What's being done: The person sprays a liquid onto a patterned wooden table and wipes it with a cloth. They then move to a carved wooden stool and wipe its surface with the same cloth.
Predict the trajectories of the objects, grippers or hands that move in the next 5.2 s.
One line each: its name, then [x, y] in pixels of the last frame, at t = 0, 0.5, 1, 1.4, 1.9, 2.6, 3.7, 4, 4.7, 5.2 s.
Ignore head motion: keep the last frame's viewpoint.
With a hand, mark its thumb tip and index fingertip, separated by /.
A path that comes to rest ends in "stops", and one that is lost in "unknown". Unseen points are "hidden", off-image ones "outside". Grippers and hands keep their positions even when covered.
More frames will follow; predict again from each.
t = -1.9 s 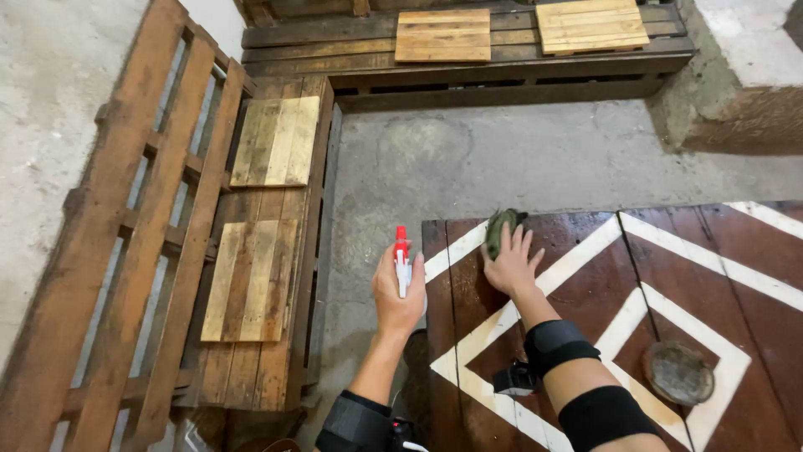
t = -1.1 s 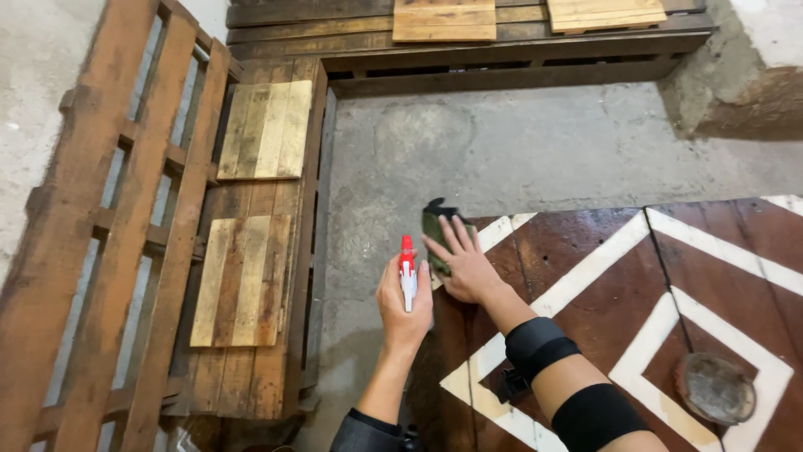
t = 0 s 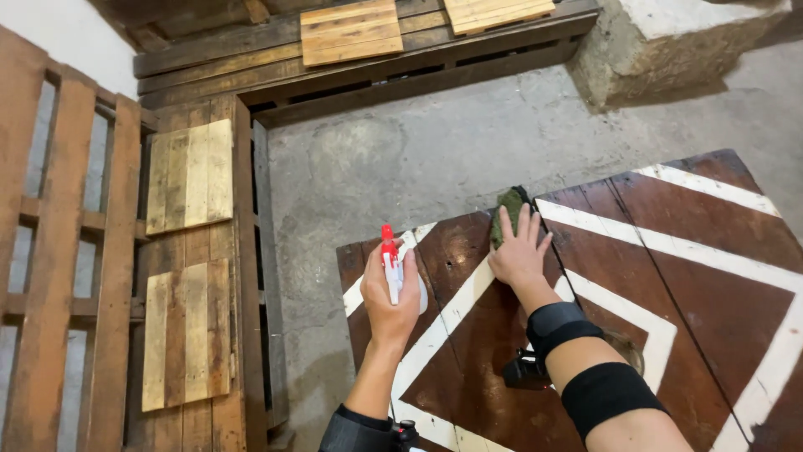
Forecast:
white spray bottle with red nozzle: [393, 269] [341, 306] [313, 337] [343, 343] [421, 336] [333, 377] [351, 403] [404, 380] [436, 398] [358, 434]
dark green cloth: [508, 215] [451, 232] [368, 260] [386, 286] [503, 243] [450, 274] [394, 315] [461, 285] [533, 284] [453, 302]
left hand: [407, 253]/[398, 241] [350, 286]/[341, 276] [324, 316]/[315, 305] [357, 321]/[347, 309] [435, 317]/[425, 303] [347, 356]/[336, 344] [366, 382]/[357, 368] [419, 361]/[409, 347] [454, 378]/[442, 363] [373, 412]/[362, 397]
right hand: [492, 251]/[505, 206] [429, 263]/[443, 226] [365, 299]/[358, 260] [397, 320]/[380, 288] [488, 274]/[497, 238] [428, 305]/[440, 266] [405, 358]/[389, 318] [456, 322]/[457, 284] [500, 311]/[526, 278] [428, 337]/[441, 296]

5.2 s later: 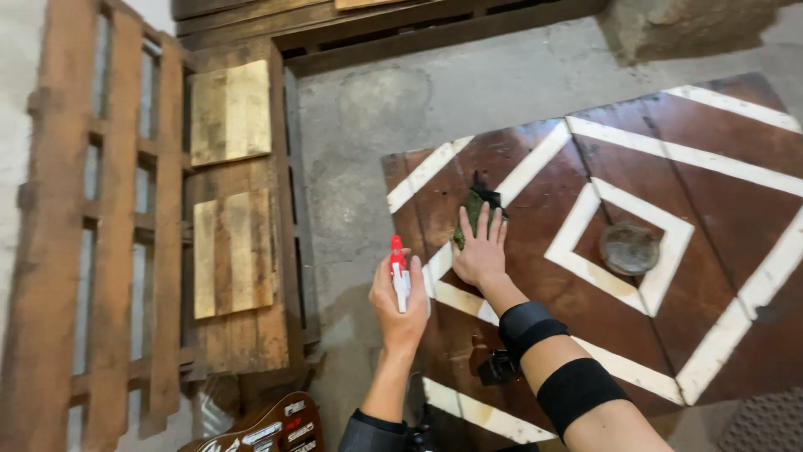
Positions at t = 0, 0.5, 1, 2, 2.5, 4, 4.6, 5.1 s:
white spray bottle with red nozzle: [400, 279] [361, 299] [402, 278] [472, 270] [399, 323] [514, 314] [438, 349] [400, 379]
dark green cloth: [474, 212] [411, 226] [435, 242] [551, 217] [469, 232] [549, 236] [504, 261] [437, 290]
left hand: [413, 261]/[404, 251] [372, 282]/[365, 272] [412, 263]/[405, 252] [485, 253]/[476, 242] [410, 304]/[403, 293] [530, 296]/[523, 285] [450, 329]/[443, 317] [411, 360]/[405, 345]
right hand: [451, 243]/[464, 207] [409, 261]/[408, 222] [452, 279]/[433, 243] [517, 239]/[550, 214] [449, 268]/[456, 231] [528, 268]/[545, 233] [483, 297]/[492, 261] [427, 338]/[423, 299]

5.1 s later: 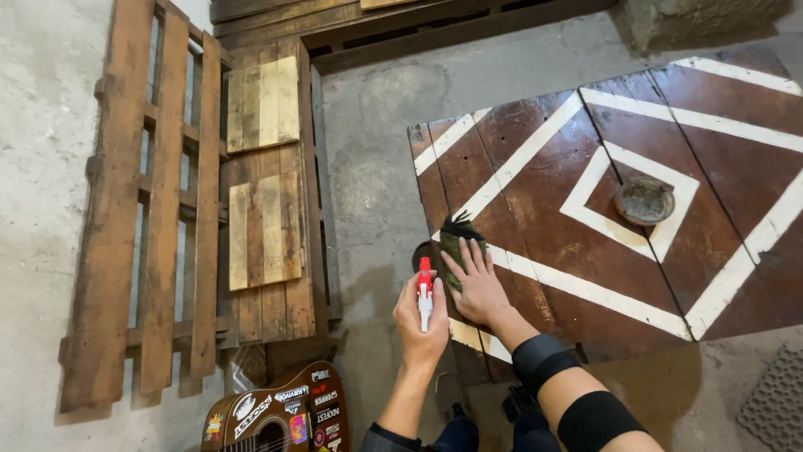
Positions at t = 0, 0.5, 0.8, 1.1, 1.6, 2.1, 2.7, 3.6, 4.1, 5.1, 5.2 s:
white spray bottle with red nozzle: [425, 299] [459, 294] [518, 291] [547, 289] [477, 302] [406, 346] [469, 338] [533, 346] [440, 402] [542, 387] [565, 383]
dark green cloth: [457, 244] [498, 248] [565, 233] [600, 240] [560, 237] [456, 273] [481, 283] [605, 281] [514, 289] [567, 296] [592, 291]
left hand: [435, 282]/[430, 272] [471, 278]/[467, 266] [532, 274]/[525, 264] [561, 272]/[554, 262] [488, 283]/[481, 273] [416, 327]/[410, 317] [482, 321]/[476, 309] [547, 328]/[540, 316] [451, 382]/[444, 369] [557, 368]/[550, 356] [581, 365]/[573, 351]
right hand: [448, 287]/[445, 252] [498, 284]/[492, 249] [556, 268]/[558, 235] [575, 268]/[595, 245] [537, 271]/[551, 234] [454, 311]/[446, 275] [487, 319]/[476, 286] [572, 311]/[590, 277] [493, 328]/[499, 289] [564, 336]/[560, 301] [584, 330]/[583, 295]

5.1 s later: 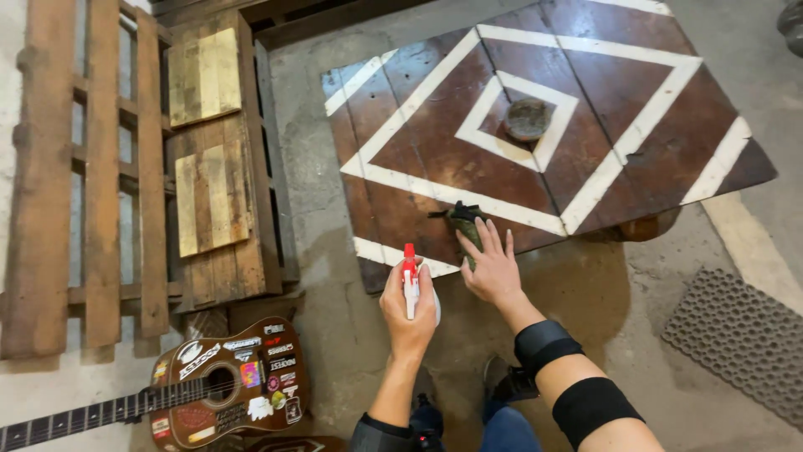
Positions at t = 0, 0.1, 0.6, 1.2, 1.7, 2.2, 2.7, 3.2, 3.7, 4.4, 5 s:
white spray bottle with red nozzle: [412, 286] [429, 280] [420, 283] [310, 329] [286, 321] [420, 237] [494, 190] [478, 181] [481, 178] [531, 169] [531, 183]
dark green cloth: [465, 226] [488, 221] [519, 220] [395, 255] [382, 297] [505, 220] [547, 148] [544, 194] [524, 184] [547, 172] [562, 159]
left hand: [423, 268]/[419, 260] [442, 262]/[437, 253] [430, 264]/[427, 256] [319, 310]/[315, 299] [295, 303]/[291, 292] [434, 217]/[430, 208] [507, 163]/[501, 160] [492, 158]/[487, 154] [499, 161]/[493, 156] [544, 151]/[538, 147] [545, 164]/[538, 159]
right hand: [466, 263]/[459, 231] [484, 257]/[481, 225] [489, 250]/[506, 222] [379, 300]/[384, 263] [404, 264]/[401, 261] [522, 213]/[514, 192] [571, 153]/[559, 123] [574, 194]/[581, 179] [513, 216]/[525, 175] [558, 190]/[554, 158] [556, 187]/[570, 155]

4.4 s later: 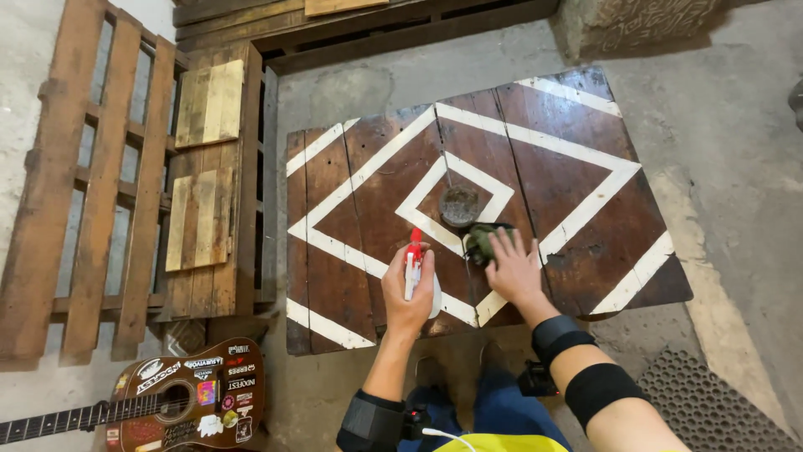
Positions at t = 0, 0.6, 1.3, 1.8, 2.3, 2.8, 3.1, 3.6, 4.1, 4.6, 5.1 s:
white spray bottle with red nozzle: [415, 270] [413, 284] [374, 304] [440, 279] [451, 293] [406, 336] [388, 352] [419, 350] [464, 336] [420, 348] [376, 354]
dark green cloth: [484, 244] [499, 234] [421, 254] [470, 241] [521, 243] [485, 252] [439, 276] [455, 283] [525, 267] [496, 285] [433, 308]
left hand: [429, 254]/[427, 248] [427, 268]/[425, 260] [387, 288]/[386, 280] [457, 266]/[454, 258] [465, 278]/[462, 270] [420, 320]/[416, 309] [401, 337]/[400, 328] [435, 337]/[433, 326] [480, 324]/[478, 314] [435, 332]/[431, 322] [388, 338]/[388, 328]
right hand: [492, 264]/[493, 232] [490, 260]/[507, 231] [423, 283]/[416, 254] [481, 263]/[481, 233] [519, 267]/[535, 241] [476, 279]/[478, 248] [432, 305]/[432, 276] [470, 305]/[460, 278] [536, 292]/[533, 265] [500, 315]/[503, 285] [449, 318]/[443, 294]

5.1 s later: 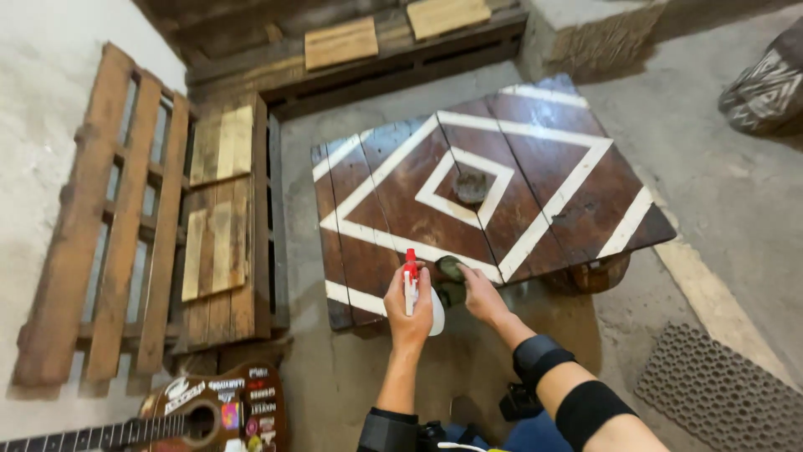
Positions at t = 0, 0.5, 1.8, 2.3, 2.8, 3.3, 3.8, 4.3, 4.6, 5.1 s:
white spray bottle with red nozzle: [414, 288] [436, 247] [544, 167] [540, 154] [491, 165] [455, 175] [459, 160] [441, 116] [424, 100] [399, 108]
dark green cloth: [450, 277] [496, 253] [564, 188] [555, 164] [542, 172] [532, 185] [524, 148] [475, 118] [474, 140] [462, 134]
left hand: [424, 271]/[422, 265] [449, 233]/[447, 227] [559, 148]/[548, 145] [555, 136]/[546, 136] [504, 146]/[491, 151] [473, 160]/[458, 168] [481, 148]/[465, 149] [458, 103]/[444, 104] [441, 88]/[430, 88] [412, 96]/[403, 97]
right hand: [467, 284]/[459, 264] [504, 231]/[509, 225] [573, 187]/[564, 174] [557, 165]/[568, 152] [549, 168]/[548, 161] [542, 181]/[544, 177] [535, 144]/[534, 136] [488, 109]/[485, 107] [470, 153]/[487, 129] [449, 155]/[458, 135]

